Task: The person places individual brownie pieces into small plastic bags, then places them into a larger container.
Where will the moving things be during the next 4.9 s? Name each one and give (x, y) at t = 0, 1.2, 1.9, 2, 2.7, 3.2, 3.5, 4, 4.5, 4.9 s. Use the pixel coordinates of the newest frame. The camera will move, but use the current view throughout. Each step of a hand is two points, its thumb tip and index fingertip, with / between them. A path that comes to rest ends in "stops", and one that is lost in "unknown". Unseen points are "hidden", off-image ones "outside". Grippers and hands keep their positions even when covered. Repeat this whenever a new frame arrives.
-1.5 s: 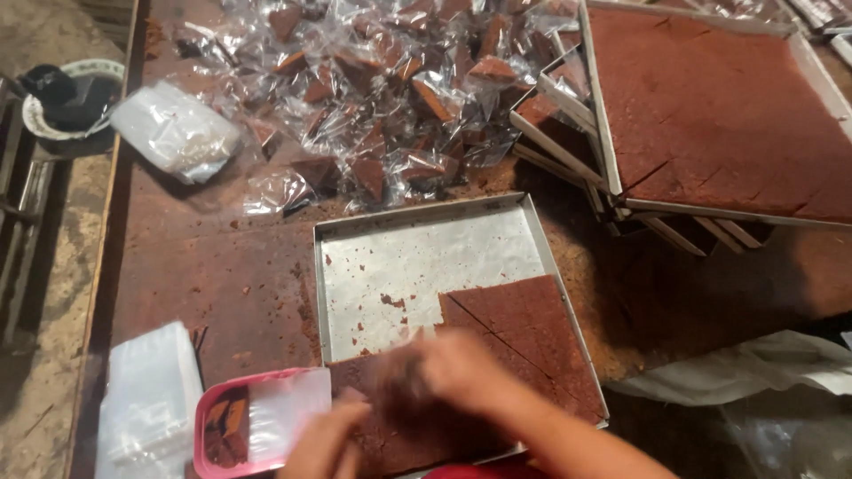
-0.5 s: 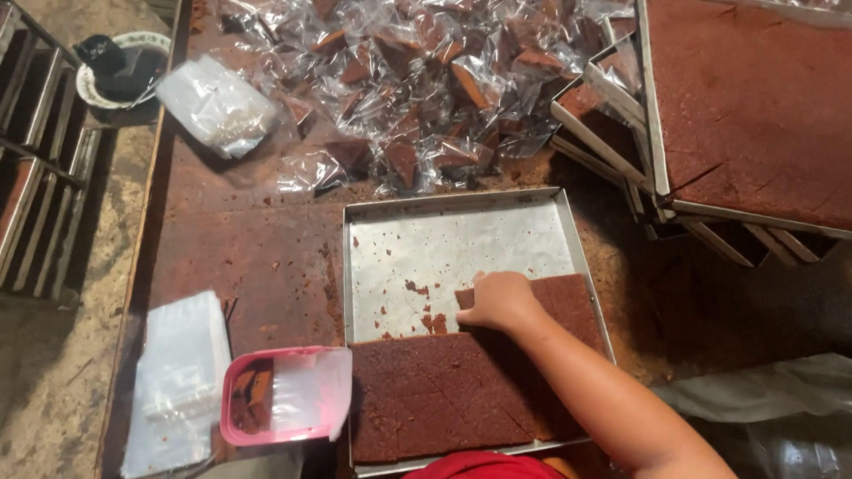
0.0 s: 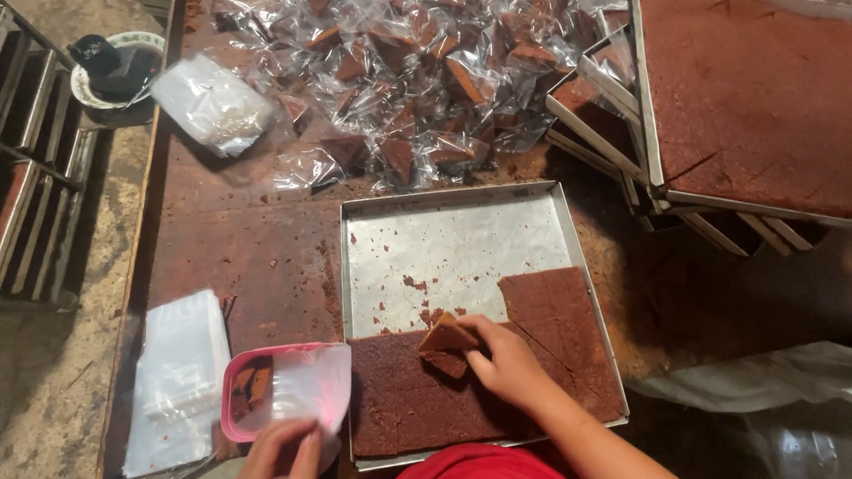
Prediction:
triangular brownie piece: (446, 362) hidden (392, 352) (442, 351) hidden hidden hidden hidden hidden hidden
triangular brownie piece: (527, 290) (527, 290) (527, 290) (527, 290) (511, 287) (409, 360) (451, 282) hidden hidden hidden
triangular brownie piece: (516, 307) (516, 307) (516, 307) (516, 307) (508, 313) (476, 361) (451, 400) (420, 369) (437, 355) hidden
triangular brownie piece: (568, 283) (568, 283) (568, 283) (568, 283) (568, 283) (568, 283) (568, 283) (568, 283) (568, 283) (549, 282)
triangular brownie piece: hidden hidden hidden hidden hidden (555, 305) (555, 305) (555, 305) (555, 305) (502, 337)
small clear plastic bag: hidden (325, 380) (397, 348) (437, 338) hidden hidden hidden hidden hidden hidden
small clear plastic bag: hidden hidden hidden hidden (321, 378) (405, 358) (455, 301) hidden hidden hidden
small clear plastic bag: hidden hidden hidden hidden hidden hidden hidden (321, 374) (435, 349) hidden
left hand: (319, 432)/(318, 422) (342, 418)/(341, 407) (436, 407)/(453, 370) (402, 397)/(420, 365) (347, 406)/(349, 400) (399, 384)/(404, 330) (376, 403)/(397, 372) (342, 393)/(334, 404) (395, 414)/(423, 362) (340, 403)/(343, 403)
right hand: (474, 353)/(457, 325) (468, 360)/(432, 315) (422, 374)/(394, 331) (462, 347)/(434, 338) (531, 309)/(530, 289) (450, 402)/(417, 365) (489, 332)/(463, 286) (432, 382)/(414, 361) (458, 353)/(415, 335) (537, 306)/(558, 281)

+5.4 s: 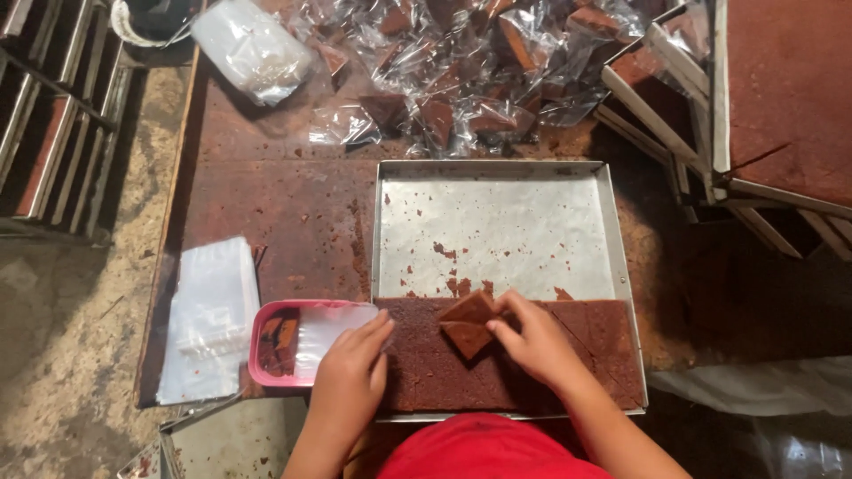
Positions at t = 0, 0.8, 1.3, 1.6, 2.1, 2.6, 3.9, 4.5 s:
triangular brownie piece: (465, 339) (454, 364) (485, 332) (410, 319) hidden hidden hidden hidden
triangular brownie piece: (612, 317) (612, 317) (612, 317) (612, 317) (604, 316) (521, 293) hidden hidden
triangular brownie piece: (596, 338) (596, 338) (596, 338) (596, 338) hidden hidden (443, 326) hidden
small clear plastic bag: hidden (342, 330) (365, 339) (413, 314) hidden hidden hidden hidden
small clear plastic bag: hidden hidden hidden hidden (342, 330) (362, 329) hidden hidden
left hand: (379, 355)/(392, 321) (348, 376)/(359, 361) (366, 366)/(387, 333) (441, 374)/(463, 324) (357, 358)/(339, 352) (366, 357)/(384, 317) (419, 347)/(433, 296) (366, 364)/(349, 370)
right hand: (491, 324)/(495, 318) (476, 294)/(467, 292) (492, 344)/(486, 318) (456, 351)/(441, 336) (574, 301)/(600, 313) (573, 322)/(542, 296) (490, 366)/(445, 333) (565, 304)/(587, 309)

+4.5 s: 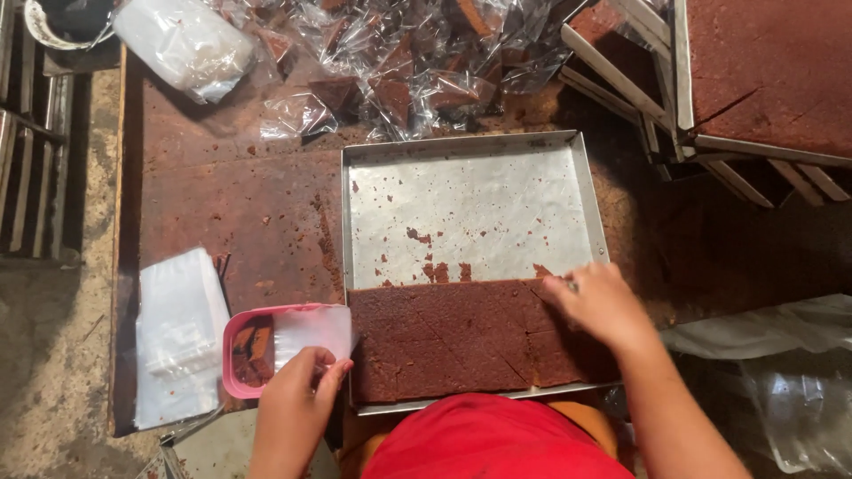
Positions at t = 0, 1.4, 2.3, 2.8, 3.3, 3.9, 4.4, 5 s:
triangular brownie piece: (535, 315) (537, 306) (424, 309) hidden hidden hidden hidden hidden
triangular brownie piece: (503, 295) (503, 295) (503, 295) (506, 297) (407, 322) (396, 327) hidden hidden
triangular brownie piece: hidden hidden hidden (489, 315) (489, 315) (489, 315) (489, 315) (437, 282)
small clear plastic bag: hidden (315, 337) (431, 310) hidden hidden hidden hidden hidden
small clear plastic bag: hidden hidden hidden (318, 340) (364, 328) (392, 314) hidden hidden
left hand: (347, 367)/(330, 374) (315, 370)/(328, 351) (435, 384)/(458, 342) (314, 374)/(320, 350) (363, 360)/(371, 306) (377, 346)/(387, 293) (334, 370)/(338, 350) (340, 347)/(331, 352)
right hand: (544, 281)/(568, 283) (529, 324)/(526, 302) (442, 342)/(445, 341) (488, 315)/(491, 280) (466, 360)/(418, 324) (424, 355)/(390, 328) (522, 241)/(527, 214) (495, 316)/(451, 283)

